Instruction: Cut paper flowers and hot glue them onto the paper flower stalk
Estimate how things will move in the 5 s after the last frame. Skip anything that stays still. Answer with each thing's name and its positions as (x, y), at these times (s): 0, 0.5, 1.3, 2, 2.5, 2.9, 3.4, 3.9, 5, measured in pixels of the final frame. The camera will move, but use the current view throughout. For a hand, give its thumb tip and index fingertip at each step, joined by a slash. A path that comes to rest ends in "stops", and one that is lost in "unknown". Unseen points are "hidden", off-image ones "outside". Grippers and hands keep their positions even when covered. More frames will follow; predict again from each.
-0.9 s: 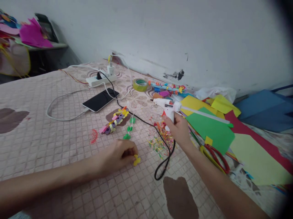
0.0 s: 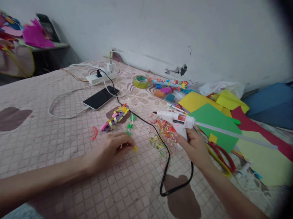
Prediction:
white hot glue gun: (178, 120) (177, 120) (167, 131) (166, 131) (170, 113) (164, 107) (163, 109) stops
small yellow paper flower: (136, 148) (135, 142) (130, 128) (130, 128) (128, 124) (124, 117) (125, 118) (126, 120) (130, 123)
paper flower stalk with green leaves: (130, 125) (130, 125) (130, 125) (130, 125) (130, 125) (130, 125) (130, 125) (128, 127) (125, 131)
left hand: (130, 147)/(133, 150) (129, 137)/(132, 140) (124, 131)/(128, 131) (124, 131)/(130, 132) (122, 123)/(125, 125) (120, 118)/(122, 119) (121, 117)/(122, 119) (123, 119)/(123, 121) (125, 124)/(128, 125)
right hand: (174, 134)/(174, 136) (172, 133)/(172, 134) (166, 144)/(162, 146) (165, 143)/(156, 140) (167, 122)/(172, 129) (166, 117)/(167, 115) (141, 119)/(138, 119) (136, 119)/(135, 119) (138, 125)/(137, 126)

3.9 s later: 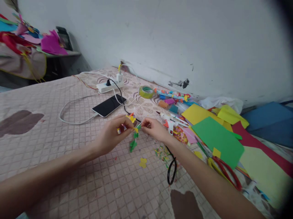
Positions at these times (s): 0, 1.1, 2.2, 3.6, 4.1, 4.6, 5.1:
small yellow paper flower: (136, 130) (139, 133) (139, 132) (143, 132) (145, 132) (146, 129) (147, 129)
paper flower stalk with green leaves: (135, 137) (135, 141) (135, 142) (138, 141) stops
left hand: (133, 129)/(133, 131) (134, 133)/(138, 135) (137, 133)/(137, 131) (142, 134)/(140, 125) (147, 134)/(144, 126) (146, 131)/(144, 124) (148, 132)/(146, 125)
right hand: (143, 129)/(142, 129) (146, 135)/(146, 136) (142, 134)/(144, 128) (145, 124)/(147, 126) (146, 124)/(148, 126) stops

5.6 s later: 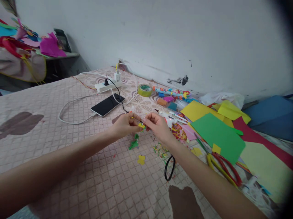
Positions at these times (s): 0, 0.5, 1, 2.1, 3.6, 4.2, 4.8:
white hot glue gun: (168, 119) (168, 119) (168, 119) (168, 119) (181, 113) (178, 130) (175, 134)
small yellow paper flower: (141, 159) (141, 159) (141, 159) (147, 139) (135, 122) (138, 128) (138, 130)
left hand: (143, 130)/(142, 122) (135, 123)/(136, 117) (135, 124)/(138, 123) (146, 141)/(144, 136) (134, 124)/(138, 124) (133, 128)/(139, 127) (133, 130)/(136, 132)
right hand: (143, 119)/(145, 122) (149, 119)/(148, 119) (150, 132)/(147, 135) (147, 144)/(150, 145) (177, 123)/(177, 125) (172, 141)/(180, 152) (169, 144)/(175, 155)

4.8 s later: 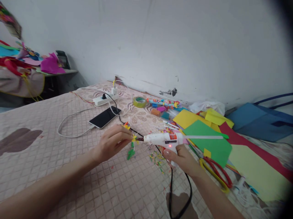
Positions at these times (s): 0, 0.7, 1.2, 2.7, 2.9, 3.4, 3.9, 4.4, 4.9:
white hot glue gun: (167, 141) (168, 141) hidden (160, 126) stops
small yellow paper flower: (135, 139) (134, 140) (133, 136) (131, 128) (131, 130) (134, 135) stops
left hand: (130, 139)/(133, 141) (131, 140)/(133, 142) (130, 134)/(131, 136) (130, 130)/(127, 132) (130, 131)/(128, 133) (132, 138)/(131, 141) stops

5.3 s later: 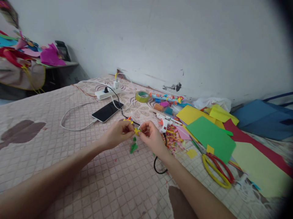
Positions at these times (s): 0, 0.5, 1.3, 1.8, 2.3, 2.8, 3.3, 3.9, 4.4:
left hand: (135, 133)/(133, 135) (138, 134)/(135, 127) (137, 134)/(136, 127) (136, 130)/(134, 126) (135, 129)/(136, 130) (135, 130)/(136, 131) (138, 132)/(136, 133) stops

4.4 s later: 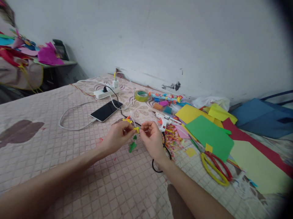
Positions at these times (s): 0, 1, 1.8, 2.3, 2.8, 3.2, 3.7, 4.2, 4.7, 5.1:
small yellow paper flower: (136, 130) (138, 128) (142, 125) (140, 130) (140, 130) (140, 130) (142, 127) stops
paper flower stalk with green leaves: (134, 139) (135, 140) (139, 136) (141, 140) (141, 139) (141, 139) (138, 138) (137, 135) stops
left hand: (136, 131)/(134, 134) (138, 133)/(137, 134) (138, 137)/(136, 135) (136, 137)/(135, 139) (135, 148)/(139, 145) (133, 146)/(136, 145) (136, 147)/(131, 146) (127, 149)/(122, 151) (163, 161)/(150, 174) (183, 167)/(187, 166)
right hand: (141, 131)/(143, 126) (143, 129)/(145, 126) (146, 125)/(149, 123) (150, 125)/(149, 123) (144, 125)/(137, 127) (144, 127)/(141, 129) (146, 124)/(144, 124) (148, 114)/(148, 115) (188, 164)/(200, 178) (193, 176)/(194, 179)

